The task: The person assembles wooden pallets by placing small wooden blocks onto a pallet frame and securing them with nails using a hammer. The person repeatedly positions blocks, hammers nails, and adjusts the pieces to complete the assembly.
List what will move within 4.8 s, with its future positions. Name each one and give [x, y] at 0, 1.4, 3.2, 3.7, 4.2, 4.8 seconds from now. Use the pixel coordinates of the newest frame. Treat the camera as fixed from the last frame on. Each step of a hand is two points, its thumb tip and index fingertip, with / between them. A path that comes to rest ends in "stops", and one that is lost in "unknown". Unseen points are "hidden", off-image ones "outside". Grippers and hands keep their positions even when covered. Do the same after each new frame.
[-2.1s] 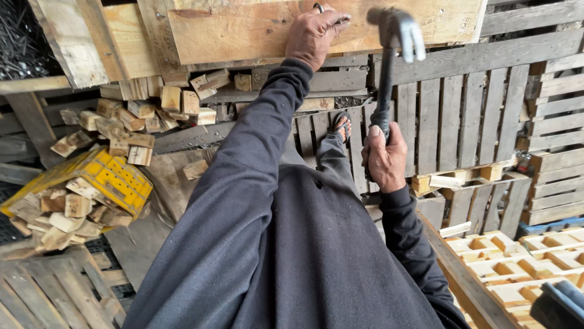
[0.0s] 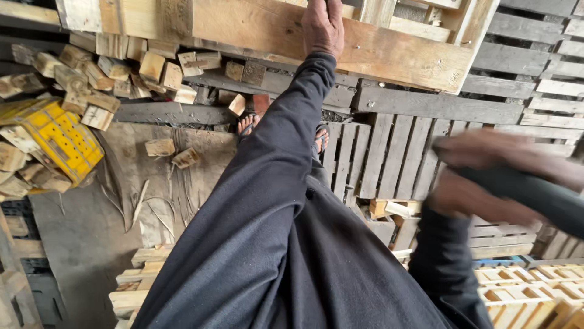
claw hammer with black handle: [520, 187] [374, 99] [498, 180] [478, 160] [387, 96] [358, 95]
left hand: outside [324, 33]/[323, 31] outside outside outside outside/[302, 0]
right hand: [498, 186]/[482, 147] [360, 132]/[360, 134] [487, 191]/[473, 155] [470, 176]/[445, 141] [360, 138]/[354, 146] [362, 125]/[360, 134]

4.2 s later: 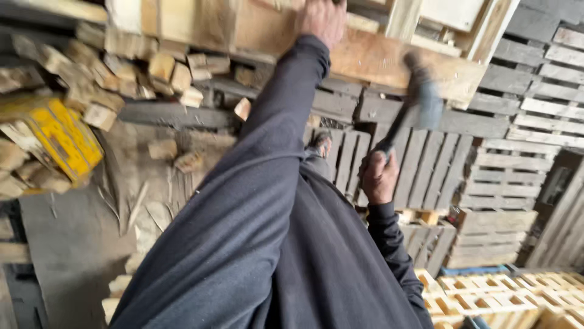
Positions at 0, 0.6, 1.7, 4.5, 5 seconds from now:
claw hammer with black handle: [407, 108] [374, 106] outside stops
wide wooden plank: [360, 53] [360, 53] [360, 53] [360, 53] [361, 37]
small wooden block: hidden hidden outside [279, 50] hidden
left hand: outside/[331, 8] [345, 2]/[324, 14] [249, 34]/[242, 36] unknown
right hand: [377, 146]/[368, 154] [376, 134]/[372, 143] outside [301, 43]/[290, 55] [272, 61]/[295, 23]

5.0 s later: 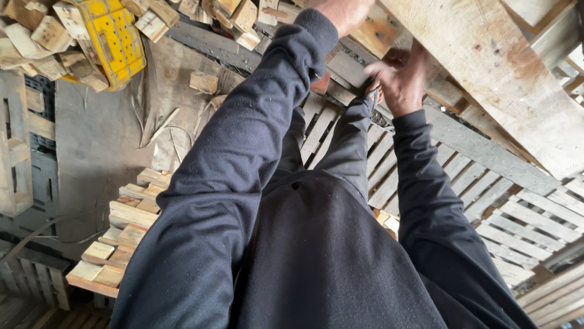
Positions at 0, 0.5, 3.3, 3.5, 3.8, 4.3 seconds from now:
wide wooden plank: [488, 69] [457, 70] [434, 70] [443, 66] [453, 88] [475, 72]
right hand: [369, 55]/[412, 16] [358, 49]/[368, 39] [371, 37]/[380, 23] [378, 29]/[390, 16] [359, 65]/[355, 46] [362, 57]/[374, 31]

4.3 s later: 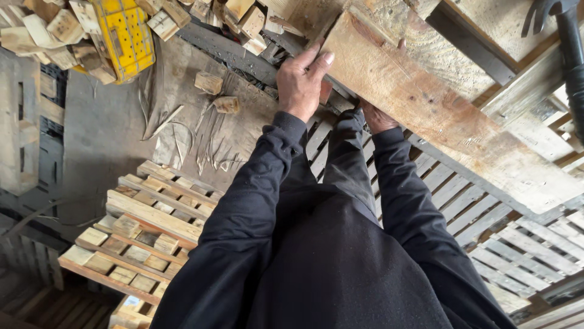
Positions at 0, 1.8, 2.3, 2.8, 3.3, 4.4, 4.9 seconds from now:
claw hammer with black handle: [571, 55] hidden hidden hidden hidden [576, 37] [379, 175]
wide wooden plank: [443, 114] [450, 106] [452, 108] [457, 99] [469, 99] [454, 112] [453, 124]
right hand: [353, 80]/[366, 56] [366, 68]/[369, 56] [380, 66]/[369, 57] [376, 67]/[390, 46] [389, 79]/[401, 64] [551, 95]/[575, 90] [349, 198]/[354, 192]

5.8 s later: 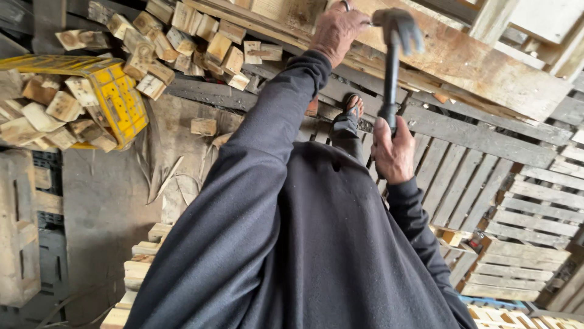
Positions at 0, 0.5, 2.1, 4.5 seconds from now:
claw hammer with black handle: [391, 71] [408, 81] [435, 18] [441, 51]
left hand: [370, 22]/[374, 17] [368, 11]/[360, 15] outside/[307, 4] unknown
right hand: [378, 121]/[379, 129] [387, 128]/[382, 136] [437, 64]/[431, 76] [419, 101]/[416, 108]

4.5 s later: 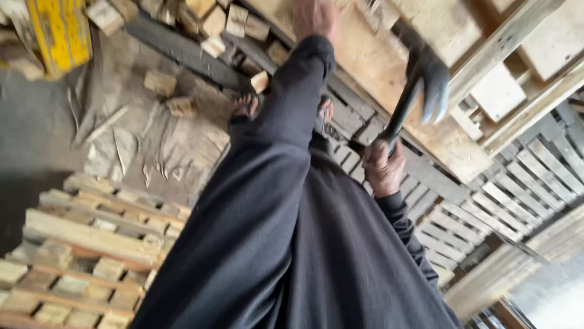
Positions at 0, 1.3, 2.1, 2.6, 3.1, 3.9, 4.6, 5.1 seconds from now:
claw hammer with black handle: [407, 99] [375, 103] [385, 86] [389, 100] [402, 127] [375, 103] [546, 1] outside
wide wooden plank: [401, 96] [401, 96] [401, 96] [401, 96] [401, 96] [401, 96] [401, 96] [362, 64]
right hand: [378, 136]/[374, 140] [359, 137]/[354, 141] [381, 128]/[374, 132] [398, 125]/[391, 122] [409, 130]/[407, 118] [366, 129]/[361, 136] [504, 41]/[523, 27] [421, 73]/[428, 83]

